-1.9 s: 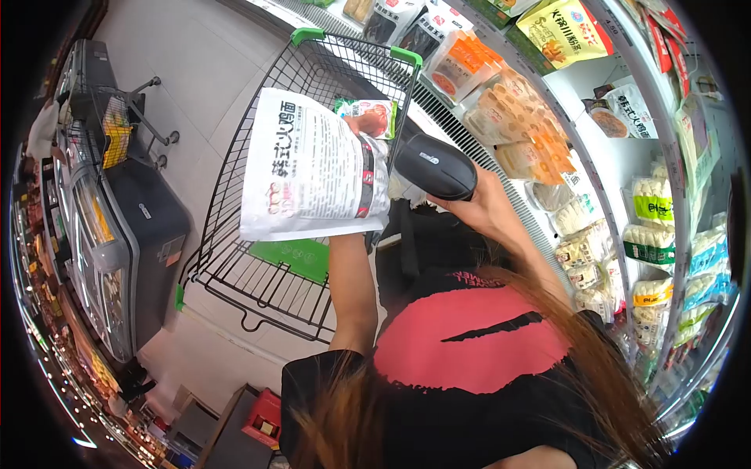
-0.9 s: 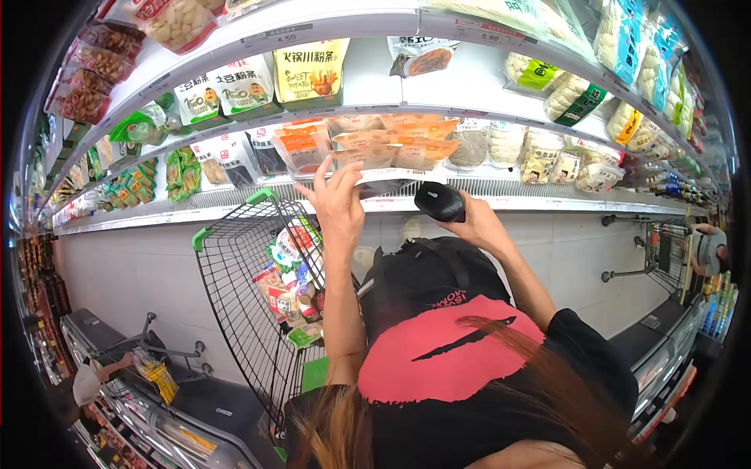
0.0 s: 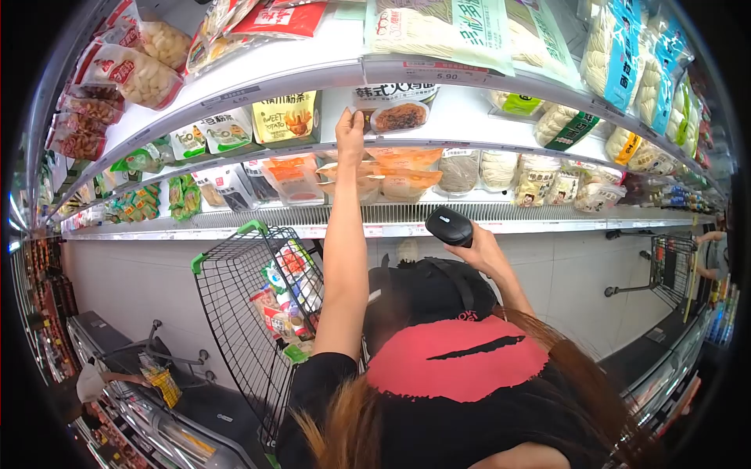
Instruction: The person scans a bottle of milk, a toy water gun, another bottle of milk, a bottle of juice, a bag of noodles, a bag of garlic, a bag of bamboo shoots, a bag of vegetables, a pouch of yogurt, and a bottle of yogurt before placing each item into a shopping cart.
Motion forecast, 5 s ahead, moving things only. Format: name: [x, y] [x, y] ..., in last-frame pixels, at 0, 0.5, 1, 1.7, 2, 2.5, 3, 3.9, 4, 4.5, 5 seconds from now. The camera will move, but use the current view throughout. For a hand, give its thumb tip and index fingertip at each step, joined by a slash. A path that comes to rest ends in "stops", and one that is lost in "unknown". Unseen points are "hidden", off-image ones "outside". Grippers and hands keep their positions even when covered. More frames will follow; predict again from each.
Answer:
black handheld barcode scanner: [449, 227] [389, 247] [337, 308] [319, 329] [299, 339] [306, 329] [333, 361] [395, 301] [405, 297] [441, 274] [397, 275]
red and clear udon noodle pack: [278, 322] [278, 322] [278, 322] [267, 334] [251, 356] [263, 355] [272, 387] [297, 258] [283, 210] outside [314, 7]
left hand: [361, 112]/[365, 105] [330, 197]/[323, 186] [307, 342]/[308, 341] [269, 344]/[270, 343] [252, 371]/[254, 371] [239, 355]/[239, 351] [241, 363]/[244, 361] [247, 278]/[253, 274] [225, 248]/[231, 232] [228, 31]/[239, 27] [282, 114]/[249, 105]
right hand: [448, 247]/[456, 227] [393, 267]/[397, 244] [346, 324]/[342, 302] [328, 344]/[327, 325] [309, 353]/[305, 333] [316, 347]/[304, 321] [350, 379]/[336, 356] [409, 321]/[408, 296] [416, 317]/[418, 291] [446, 298]/[453, 273] [410, 295]/[412, 271]

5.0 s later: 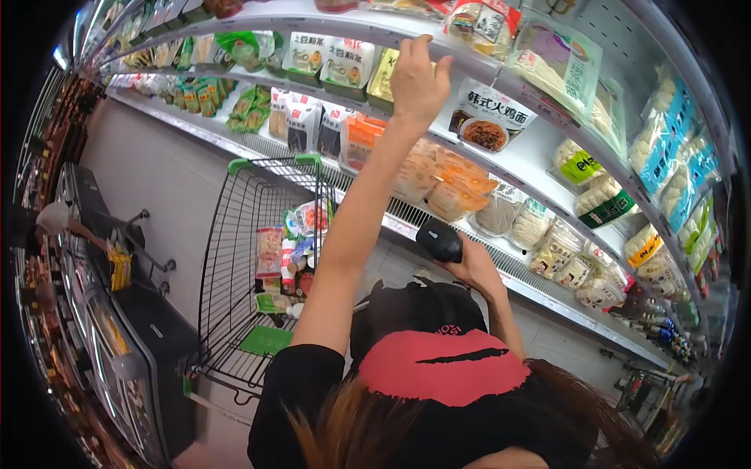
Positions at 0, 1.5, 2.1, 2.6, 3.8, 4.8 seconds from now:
black handheld barcode scanner: [439, 240] [360, 267] [367, 275] [369, 286] [332, 243] [326, 309]
red-trimmed bag of white garlic: [269, 251] [269, 251] [266, 251] [268, 250] [242, 305] [244, 320]
left hand: [448, 63]/[430, 44] [291, 275]/[288, 271] [276, 264]/[278, 267] [275, 265]/[280, 267] [182, 286]/[185, 286] [195, 254]/[200, 262]
right hand: [442, 262]/[452, 244] [361, 285]/[375, 265] [366, 296]/[381, 276] [370, 302]/[380, 286] [328, 272]/[333, 242] [337, 341]/[323, 305]

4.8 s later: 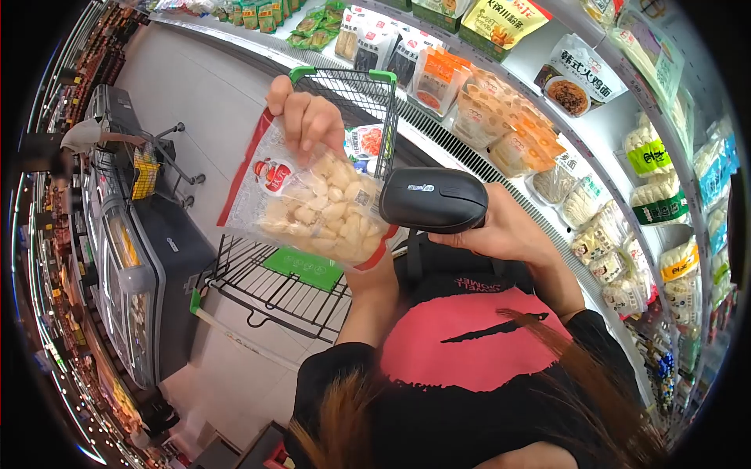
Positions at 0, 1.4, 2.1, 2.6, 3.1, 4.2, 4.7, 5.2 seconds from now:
black handheld barcode scanner: [432, 199] [508, 77] [473, 82] [449, 149] [404, 180] [253, 109] [227, 67] [202, 60]
black wire shopping cart with green trim: [311, 205] [311, 205] [311, 205] [320, 213] [303, 208] [234, 155] [222, 139] [218, 121]
red-trimmed bag of white garlic: [311, 202] outside outside stops
right hand: [439, 242]/[426, 195] [502, 90]/[514, 80] [469, 98]/[477, 80] [456, 165]/[453, 144] [411, 199]/[415, 177] [255, 118]/[264, 104] [227, 73]/[235, 62] [199, 63]/[207, 56]

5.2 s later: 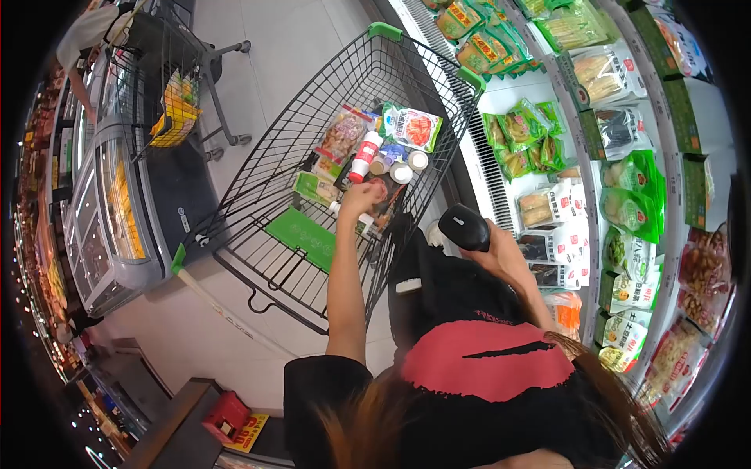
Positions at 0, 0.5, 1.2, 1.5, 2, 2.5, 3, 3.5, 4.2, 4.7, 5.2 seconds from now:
black handheld barcode scanner: [465, 227] [438, 176] [429, 164] [435, 177] [447, 172] [510, 188] [583, 233] [594, 301] [577, 336] [565, 282] [526, 225]
black wire shopping cart with green trim: [334, 182] [334, 182] [334, 182] [334, 182] [334, 182] [334, 182] [334, 182] [334, 182] [334, 182] [334, 182] [334, 150]
red-trimmed bag of brown pickled garlic: [343, 134] [344, 112] [331, 143] [331, 144] [327, 149] [413, 108] [549, 138] [691, 247] [695, 315] stops
left hand: [379, 188]/[377, 193] [335, 132]/[336, 139] [351, 159]/[317, 161] [364, 155]/[322, 155] [331, 163]/[340, 153] [395, 145]/[401, 112] [536, 164]/[550, 134] [682, 315]/[704, 262] [675, 338]/[697, 326] [513, 208]/[504, 182] [404, 210]/[395, 210]
right hand: [464, 249]/[476, 231] [436, 190]/[449, 171] [427, 179]/[439, 164] [433, 190]/[446, 175] [446, 191]/[458, 173] [503, 208]/[511, 180] [572, 252]/[577, 230] [585, 306]/[593, 294] [568, 339]/[572, 333] [555, 297]/[562, 282] [522, 248]/[526, 223]

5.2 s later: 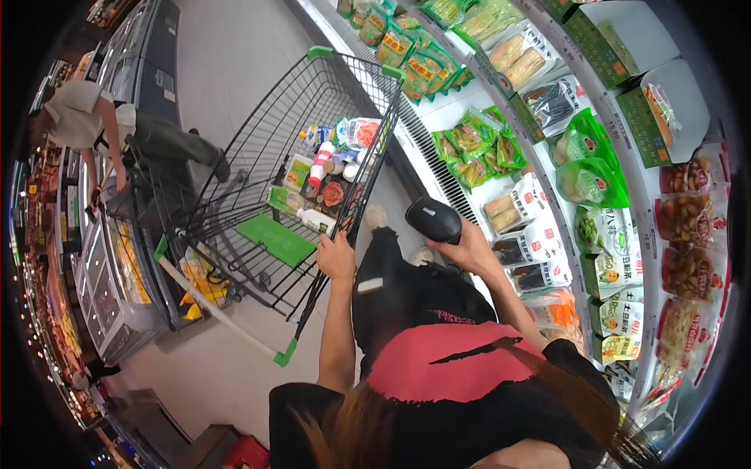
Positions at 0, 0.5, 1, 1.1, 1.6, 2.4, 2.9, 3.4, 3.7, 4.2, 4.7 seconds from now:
black handheld barcode scanner: [434, 220] [361, 136] [303, 106] [297, 102] [287, 50] [288, 8] outside stops
black wire shopping cart with green trim: [299, 193] [275, 146] [256, 114] [255, 110] [245, 78] [236, 52] stops
green and white bag of kimchi: [358, 132] [358, 132] [358, 132] [358, 132] [358, 132] [358, 132] [358, 132] [358, 132] [289, 26] [287, 29] [277, 33]
left hand: [343, 233]/[337, 234] [318, 183]/[312, 165] [286, 127]/[284, 118] [283, 115]/[281, 108] [274, 67]/[272, 67] [250, 51]/[250, 50] [263, 37]/[266, 39] [284, 34]/[282, 38] [293, 27]/[294, 26] [295, 24]/[293, 28] [285, 33]/[275, 35]
right hand: [431, 243]/[437, 219] [356, 157]/[371, 143] [301, 120]/[314, 107] [296, 116]/[308, 104] [285, 57]/[297, 50] [283, 11]/[295, 9] [272, 0]/outside stops

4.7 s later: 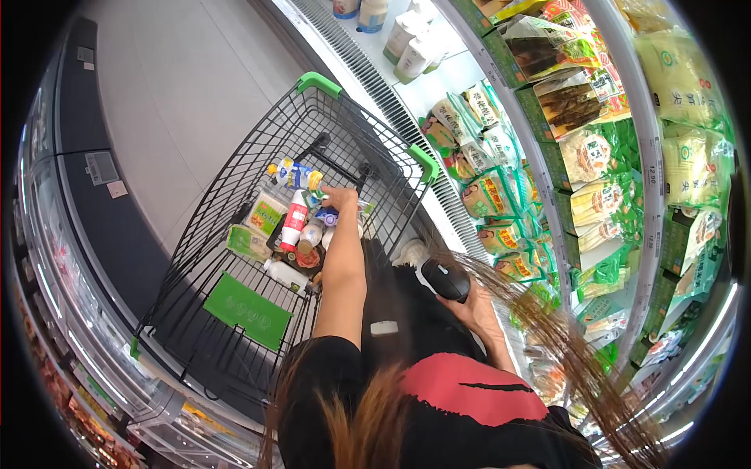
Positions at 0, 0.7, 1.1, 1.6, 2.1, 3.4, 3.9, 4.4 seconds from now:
black handheld barcode scanner: [446, 279] [492, 330] [528, 353] [543, 367] [535, 375] [505, 341] [418, 332] [285, 246]
black wire shopping cart with green trim: [287, 246] [287, 246] [287, 246] [287, 246] [287, 246] [289, 280] [256, 271] [223, 250]
green and white bag of kimchi: [341, 204] [386, 245] [466, 291] [602, 342] [663, 385] [656, 364] [656, 364] hidden
left hand: [349, 192]/[324, 188] [410, 315]/[347, 278] [489, 351]/[477, 320] [609, 377]/[618, 359] [650, 396]/[671, 384] [358, 323]/[344, 321] [325, 299]/[315, 295] [281, 285]/[280, 276]
right hand: [440, 297]/[455, 277] [481, 353]/[492, 324] [515, 371]/[527, 349] [533, 378]/[540, 364] [528, 384]/[532, 374] [500, 356]/[508, 337] [415, 351]/[418, 326] [288, 268]/[295, 240]

